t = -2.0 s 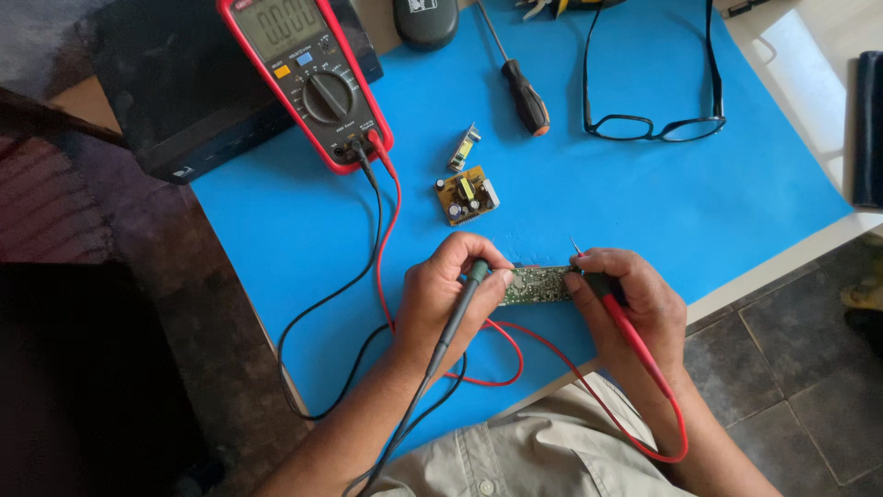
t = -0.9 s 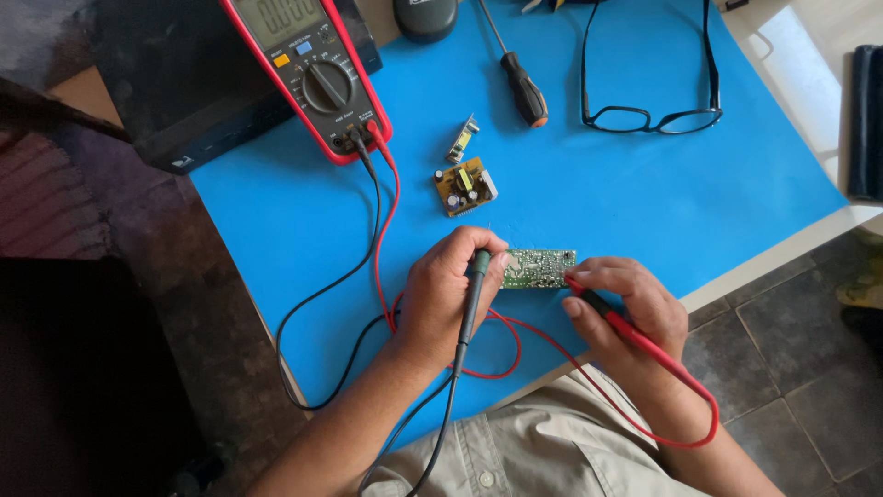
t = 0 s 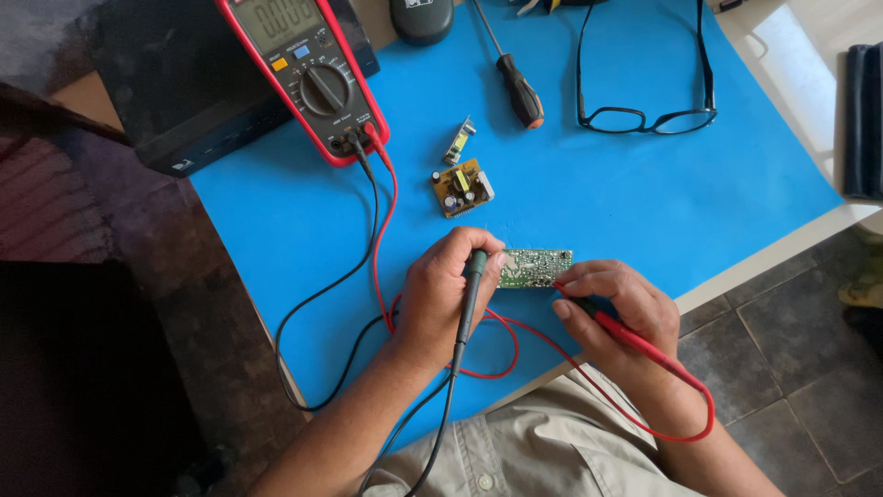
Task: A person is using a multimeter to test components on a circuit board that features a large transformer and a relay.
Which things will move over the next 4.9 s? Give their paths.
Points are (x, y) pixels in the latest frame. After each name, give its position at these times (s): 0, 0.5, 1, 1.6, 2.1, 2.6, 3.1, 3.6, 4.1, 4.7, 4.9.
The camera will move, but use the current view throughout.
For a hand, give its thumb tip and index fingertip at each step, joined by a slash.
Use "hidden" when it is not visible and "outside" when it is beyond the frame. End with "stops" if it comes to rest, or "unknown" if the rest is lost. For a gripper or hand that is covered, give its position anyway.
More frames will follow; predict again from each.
left hand: (502, 255)/(500, 248) (505, 259)/(498, 247) (525, 279)/(517, 262) (529, 267)/(526, 259) (528, 265)/(522, 259) (528, 269)/(525, 263) stops

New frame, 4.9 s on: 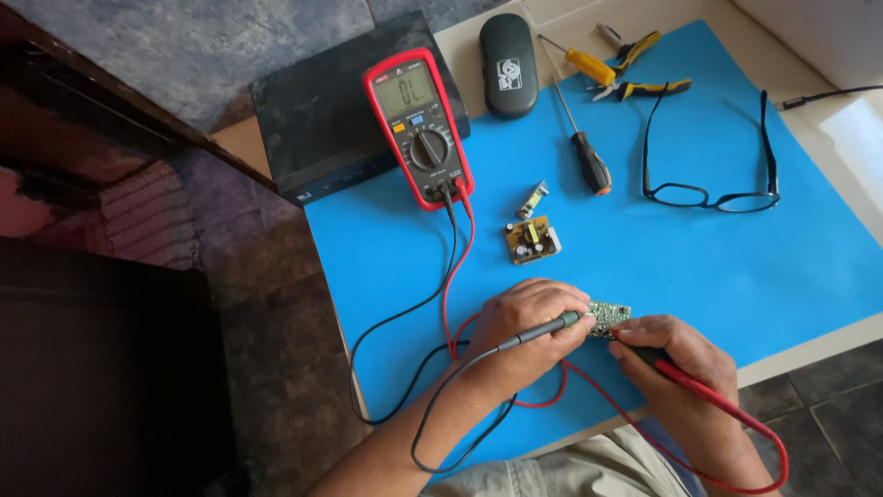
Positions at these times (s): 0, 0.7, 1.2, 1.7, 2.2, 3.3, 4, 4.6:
red multimeter probe: (676, 374) (676, 370) (685, 361) (680, 359) (680, 354) (678, 354) (679, 352) (683, 349)
right hand: (614, 351)/(621, 343) (616, 347)/(623, 339) (622, 340)/(632, 332) (617, 338)/(625, 323) (612, 334)/(624, 317) (613, 333)/(623, 318) (616, 337)/(621, 322) (620, 335)/(622, 325)

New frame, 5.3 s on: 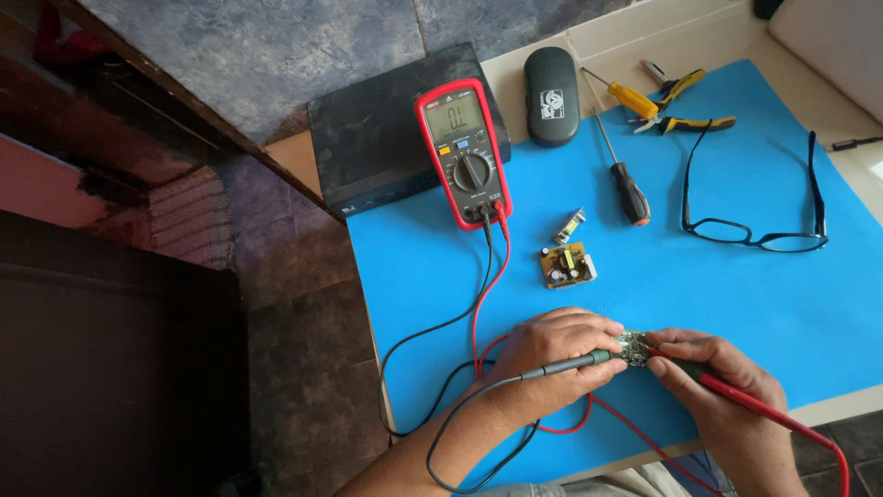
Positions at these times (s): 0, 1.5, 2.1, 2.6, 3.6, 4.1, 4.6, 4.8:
black multimeter probe: (566, 364) (564, 362) (563, 362) (563, 363) (565, 363) (563, 365) (535, 356) (528, 353)
red multimeter probe: (720, 387) (720, 387) (719, 388) (719, 388) (720, 388) (726, 397) (752, 402) (754, 402)
left hand: (622, 365)/(621, 349) (624, 363)/(619, 350) (624, 365)/(619, 348) (623, 364)/(619, 349) (624, 365)/(620, 348) (621, 368)/(620, 349) (591, 331)/(594, 315) (584, 329)/(587, 313)
right hand: (653, 367)/(655, 353) (651, 366)/(656, 352) (651, 365)/(654, 351) (652, 365)/(654, 351) (651, 364)/(656, 354) (660, 370)/(666, 360) (704, 365)/(699, 347) (710, 367)/(696, 347)

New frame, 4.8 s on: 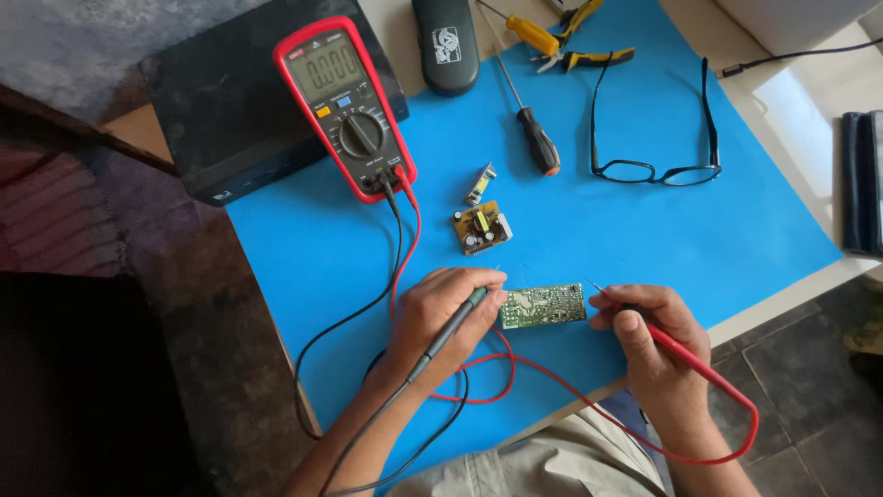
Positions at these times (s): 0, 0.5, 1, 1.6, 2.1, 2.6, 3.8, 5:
black multimeter probe: (451, 327) (459, 331) (458, 333) (465, 317) (472, 295) (472, 295) (472, 295) (454, 294)
red multimeter probe: (665, 341) (659, 351) (647, 344) (653, 347) (644, 343) (649, 342) (645, 341) (647, 353)
left hand: (502, 297)/(504, 280) (509, 301)/(507, 281) (504, 300)/(505, 285) (478, 278)/(482, 265) (410, 227)/(415, 201) (366, 139)/(371, 138) (435, 289)/(479, 272) (505, 282)/(522, 260)
right hand: (624, 315)/(611, 294) (610, 318)/(612, 303) (596, 315)/(595, 300) (607, 310)/(603, 296) (601, 309)/(598, 295) stops

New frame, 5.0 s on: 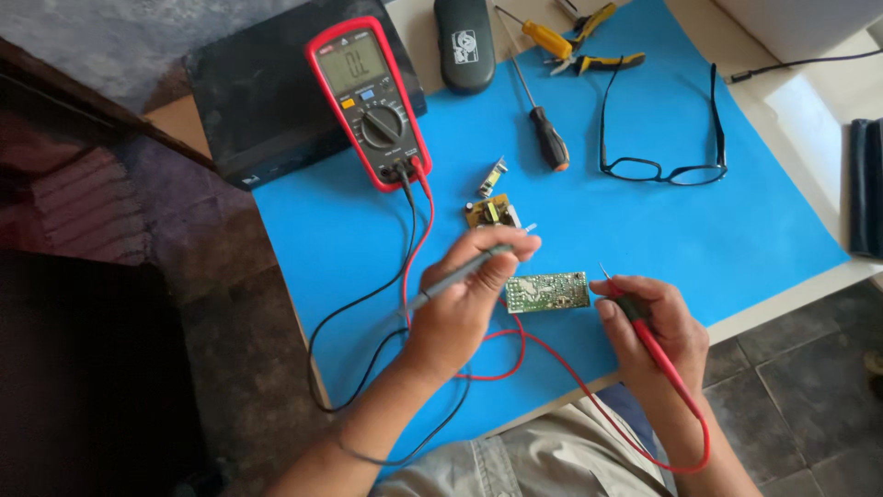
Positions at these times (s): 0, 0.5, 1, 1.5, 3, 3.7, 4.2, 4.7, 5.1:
black multimeter probe: (462, 272) (485, 304) (490, 302) (493, 302) (499, 297) (501, 298) stops
red multimeter probe: (648, 340) (620, 347) stops
left hand: (510, 257)/(527, 240) (538, 299)/(540, 273) (539, 295)/(538, 279) (542, 295)/(539, 280) (543, 294)/(538, 278) stops
right hand: (604, 302)/(618, 284) (571, 314)/(575, 305) (573, 313)/(576, 307) stops

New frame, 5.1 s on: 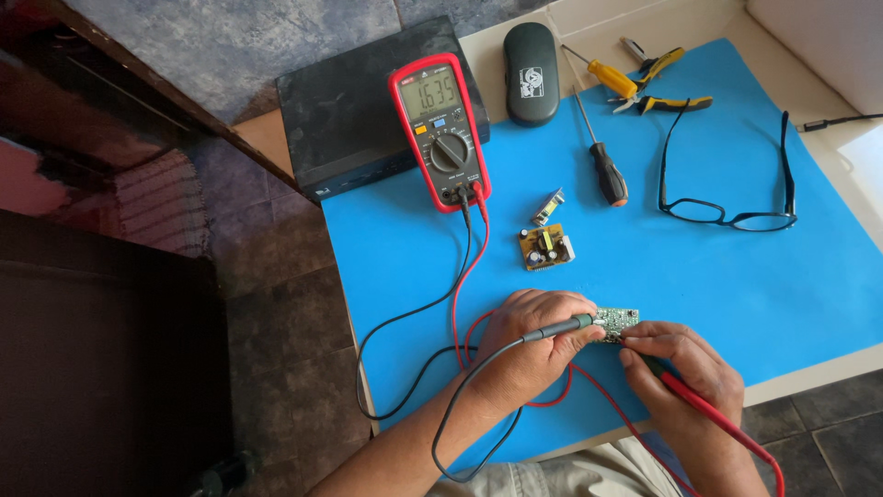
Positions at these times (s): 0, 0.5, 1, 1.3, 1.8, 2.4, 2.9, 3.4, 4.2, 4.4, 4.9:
black multimeter probe: (556, 327) (556, 328) (557, 328) (555, 328) (539, 321) (528, 308) (527, 309) (522, 311) stops
red multimeter probe: (679, 388) (678, 389) (680, 390) (678, 389) (683, 394) (683, 394) (690, 394) (657, 387) stops
left hand: (602, 331)/(591, 315) (602, 331)/(591, 315) (601, 333)/(592, 315) (602, 331)/(591, 315) (593, 324)/(591, 308) (580, 310)/(584, 301) (580, 312)/(579, 304) (577, 316)/(578, 311) stops
right hand: (626, 353)/(627, 351) (624, 352)/(626, 352) (626, 351)/(628, 353) (625, 353)/(627, 353) (628, 352)/(634, 354) (629, 354)/(635, 353) (636, 350)/(642, 349) (603, 344)/(612, 336) stops

